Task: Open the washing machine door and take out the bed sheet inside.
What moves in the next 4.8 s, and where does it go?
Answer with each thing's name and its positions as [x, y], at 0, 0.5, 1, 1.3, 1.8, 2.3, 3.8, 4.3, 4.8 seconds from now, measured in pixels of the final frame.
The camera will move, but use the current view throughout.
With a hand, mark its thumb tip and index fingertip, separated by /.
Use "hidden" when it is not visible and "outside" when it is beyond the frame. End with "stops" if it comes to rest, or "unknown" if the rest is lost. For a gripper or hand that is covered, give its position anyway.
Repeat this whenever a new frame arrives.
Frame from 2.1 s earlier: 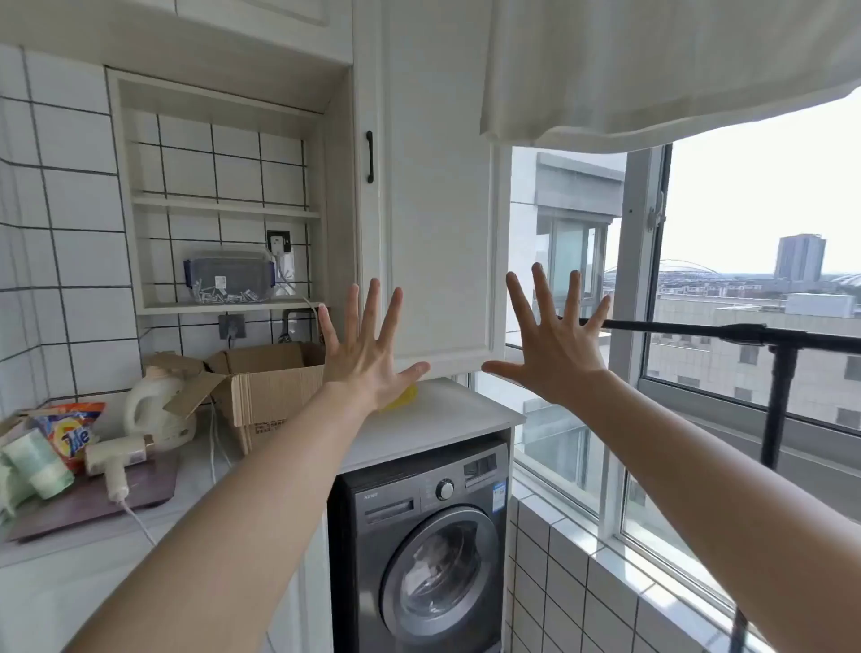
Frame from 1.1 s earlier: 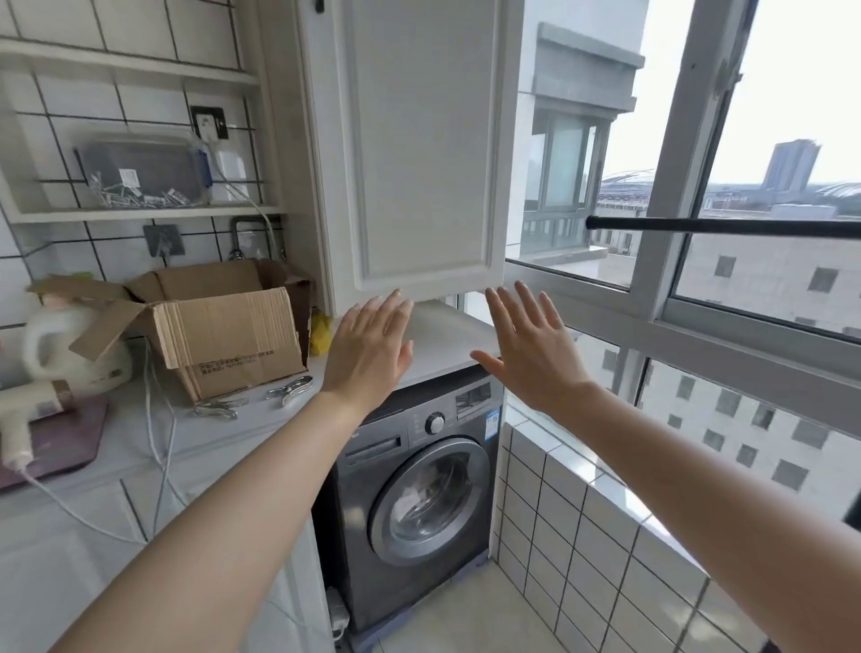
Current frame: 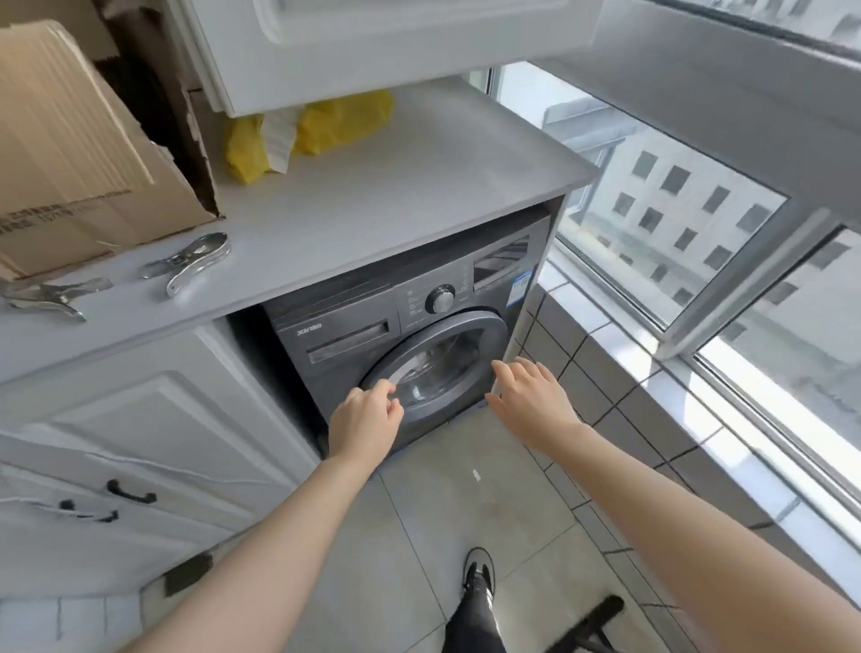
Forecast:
round washing machine door: [435, 370] [435, 370] [435, 370] [431, 363] [427, 381] [436, 421] [374, 500] [365, 487] [363, 482]
left hand: [390, 397]/[391, 387] [453, 359]/[447, 365] [447, 335]/[445, 340] [448, 327]/[448, 337] [453, 344]/[456, 351] [455, 403]/[456, 413] [349, 545]/[345, 540] [340, 502]/[334, 496] [432, 424]/[427, 417]
right hand: [488, 391]/[498, 364] [507, 350]/[509, 342] [478, 328]/[479, 303] [478, 333]/[476, 309] [498, 341]/[492, 331] [507, 413]/[509, 409] [363, 568]/[363, 522] [418, 512]/[417, 490] [485, 431]/[483, 417]

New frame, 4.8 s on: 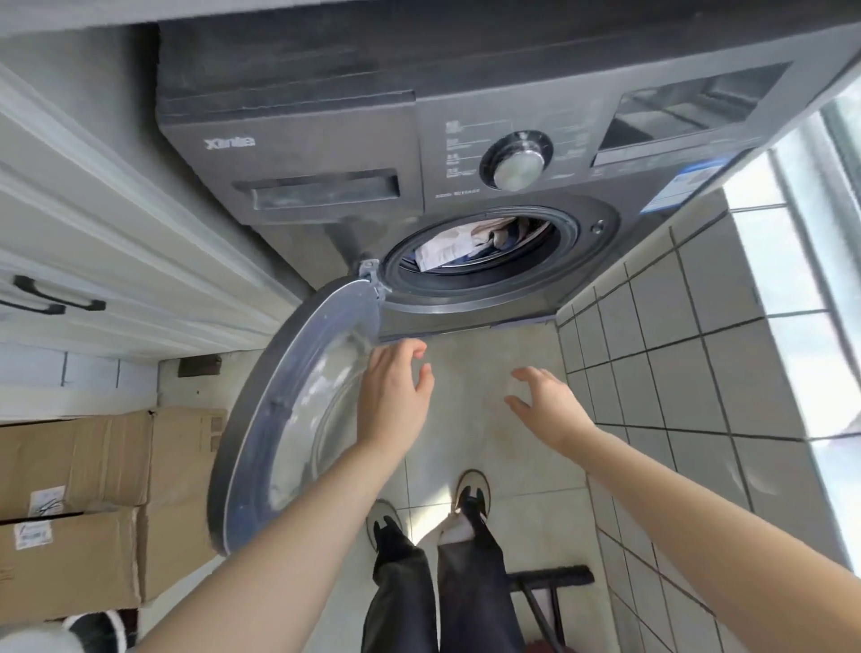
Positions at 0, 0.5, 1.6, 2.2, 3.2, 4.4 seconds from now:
pink bed sheet with navy trim: [464, 242] [464, 242] [460, 233] [464, 290] [457, 319] [453, 339]
left hand: [424, 367]/[422, 352] [434, 284]/[431, 259] [432, 280]/[439, 265] [445, 314]/[430, 335] [454, 336]/[466, 341] [434, 405]/[435, 401]
right hand: [506, 397]/[515, 372] [479, 296]/[483, 264] [482, 268]/[470, 249] [507, 345]/[485, 337] [508, 332]/[487, 347] [474, 375]/[475, 359]

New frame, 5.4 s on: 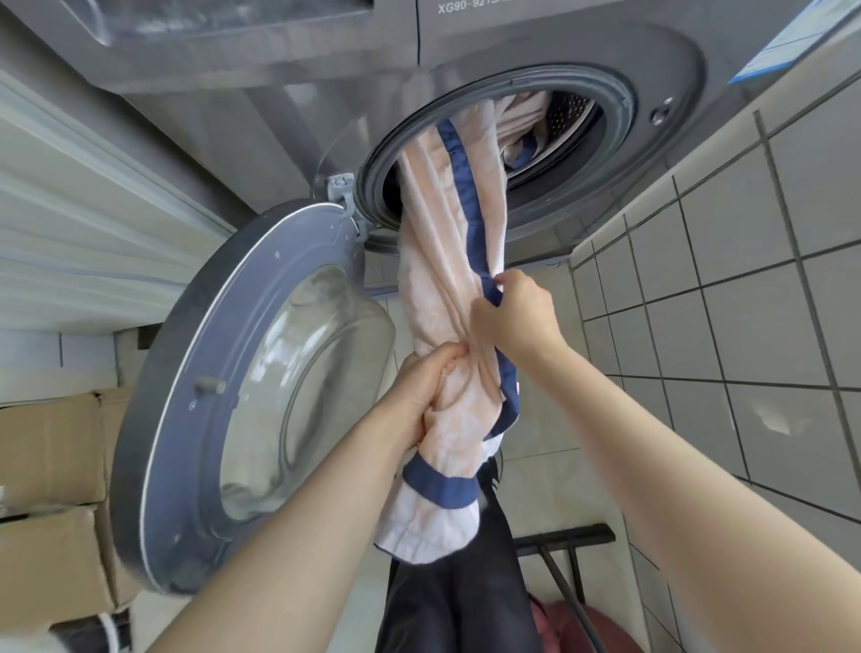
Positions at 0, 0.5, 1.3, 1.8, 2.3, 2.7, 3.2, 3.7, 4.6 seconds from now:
pink bed sheet with navy trim: [453, 316] [451, 315] [377, 324] [219, 464] outside hidden [21, 381] hidden hidden
left hand: [469, 346]/[467, 359] [431, 302]/[464, 347] [371, 409]/[377, 343] unknown
right hand: [485, 294]/[493, 294] [501, 390]/[478, 371] [511, 412]/[458, 230] [365, 599]/[222, 357] [325, 597]/[267, 392] [266, 576]/[294, 506] [393, 160]/[369, 110] unknown

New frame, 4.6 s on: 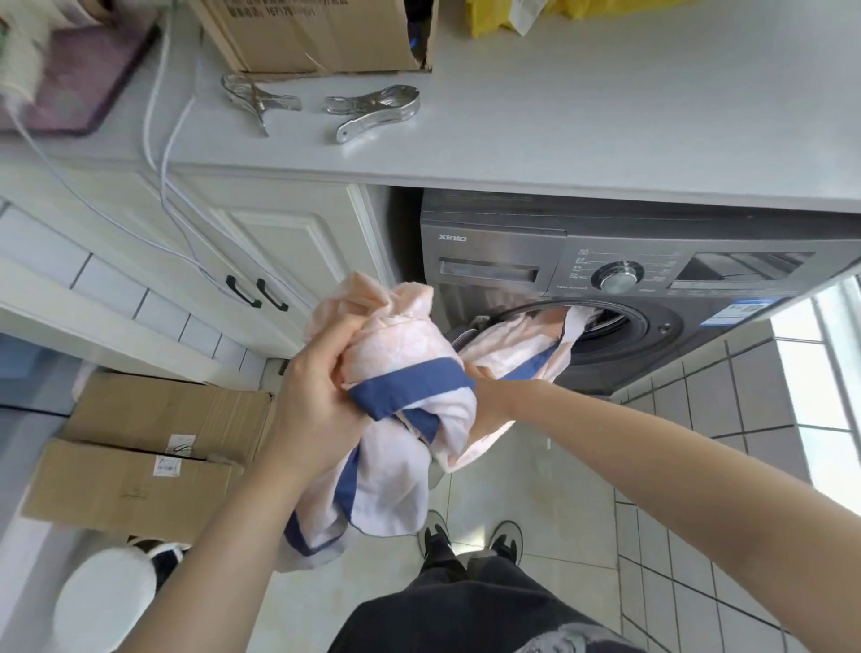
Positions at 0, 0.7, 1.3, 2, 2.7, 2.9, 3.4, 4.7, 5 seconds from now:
pink bed sheet with navy trim: [410, 390] [419, 372] [485, 393] [392, 407] [392, 392] [419, 363] [422, 373] [442, 371] [471, 389]
left hand: [398, 373]/[393, 312] [326, 381]/[294, 305] [495, 395]/[483, 345] [357, 388]/[343, 354] [348, 397]/[323, 326] [421, 405]/[377, 280] [413, 375]/[408, 309] [415, 346]/[354, 287] [496, 402]/[471, 300]
right hand: [452, 451]/[433, 383] [555, 394]/[578, 356] [486, 426]/[497, 362] [451, 466]/[424, 392] [566, 347]/[574, 324] [524, 338]/[530, 304] [486, 429]/[475, 316] [580, 333]/[575, 291] [501, 381]/[501, 336]

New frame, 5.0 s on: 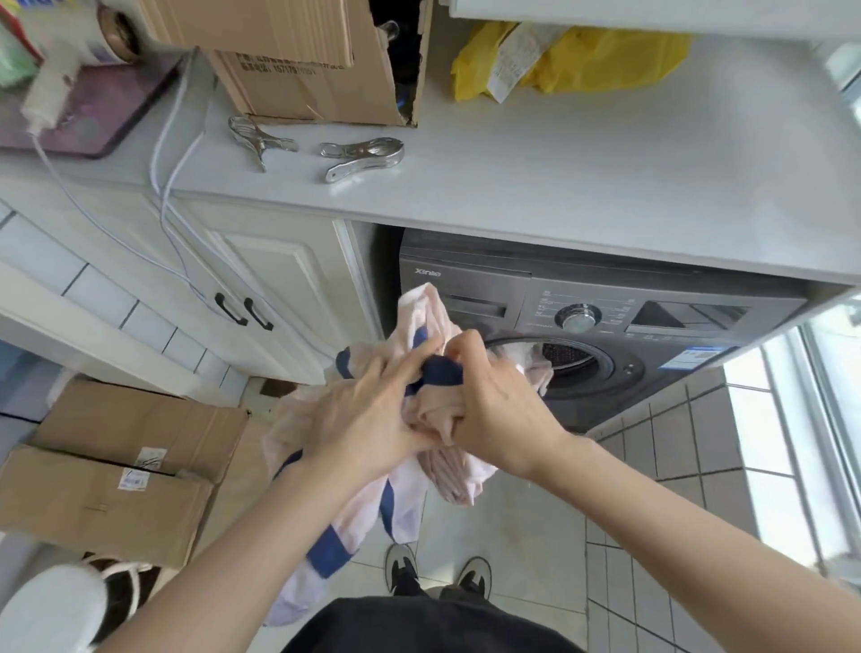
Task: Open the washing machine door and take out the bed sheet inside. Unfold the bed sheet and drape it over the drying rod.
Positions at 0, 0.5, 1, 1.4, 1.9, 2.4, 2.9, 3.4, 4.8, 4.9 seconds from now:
pink bed sheet with navy trim: [424, 411] [401, 411] [367, 391] [373, 372] [392, 339] [380, 352] [422, 400] [786, 324] hidden hidden
left hand: [447, 424]/[430, 330] [391, 411]/[371, 382] [334, 343]/[317, 330] [318, 299]/[296, 282] [335, 320]/[308, 305] [340, 332]/[321, 296] [405, 317]/[387, 264] unknown
right hand: [451, 405]/[454, 364] [454, 438]/[443, 340] [451, 472]/[443, 415] [473, 465]/[477, 435] [541, 362]/[548, 322] [497, 355]/[446, 305] [646, 339]/[539, 315] unknown

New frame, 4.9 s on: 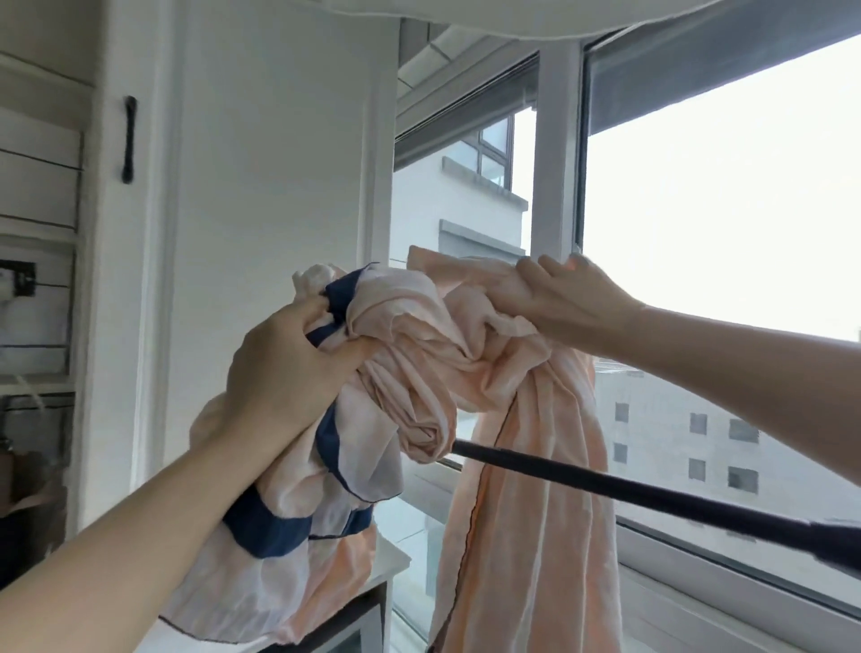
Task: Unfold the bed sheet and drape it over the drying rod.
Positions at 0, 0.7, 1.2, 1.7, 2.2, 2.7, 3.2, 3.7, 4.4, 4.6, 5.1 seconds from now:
pink bed sheet with navy trim: [417, 404] [594, 635] outside outside outside outside outside outside outside outside outside
left hand: [377, 332]/[348, 309] [549, 560]/[499, 522] outside [594, 583]/[610, 612] [651, 607]/[633, 571] [608, 648]/outside [572, 500]/[586, 484] [605, 471]/[641, 448] [687, 448]/[703, 451] [733, 421]/[750, 430] [794, 466]/[792, 484]
right hand: [543, 289]/[503, 289] [718, 488]/[677, 454] [694, 591]/[576, 479] [653, 506]/[600, 486] [685, 555]/[612, 522] outside/[639, 582] [589, 470]/[644, 512] [714, 463]/[676, 483] [852, 477]/outside outside [852, 520]/outside

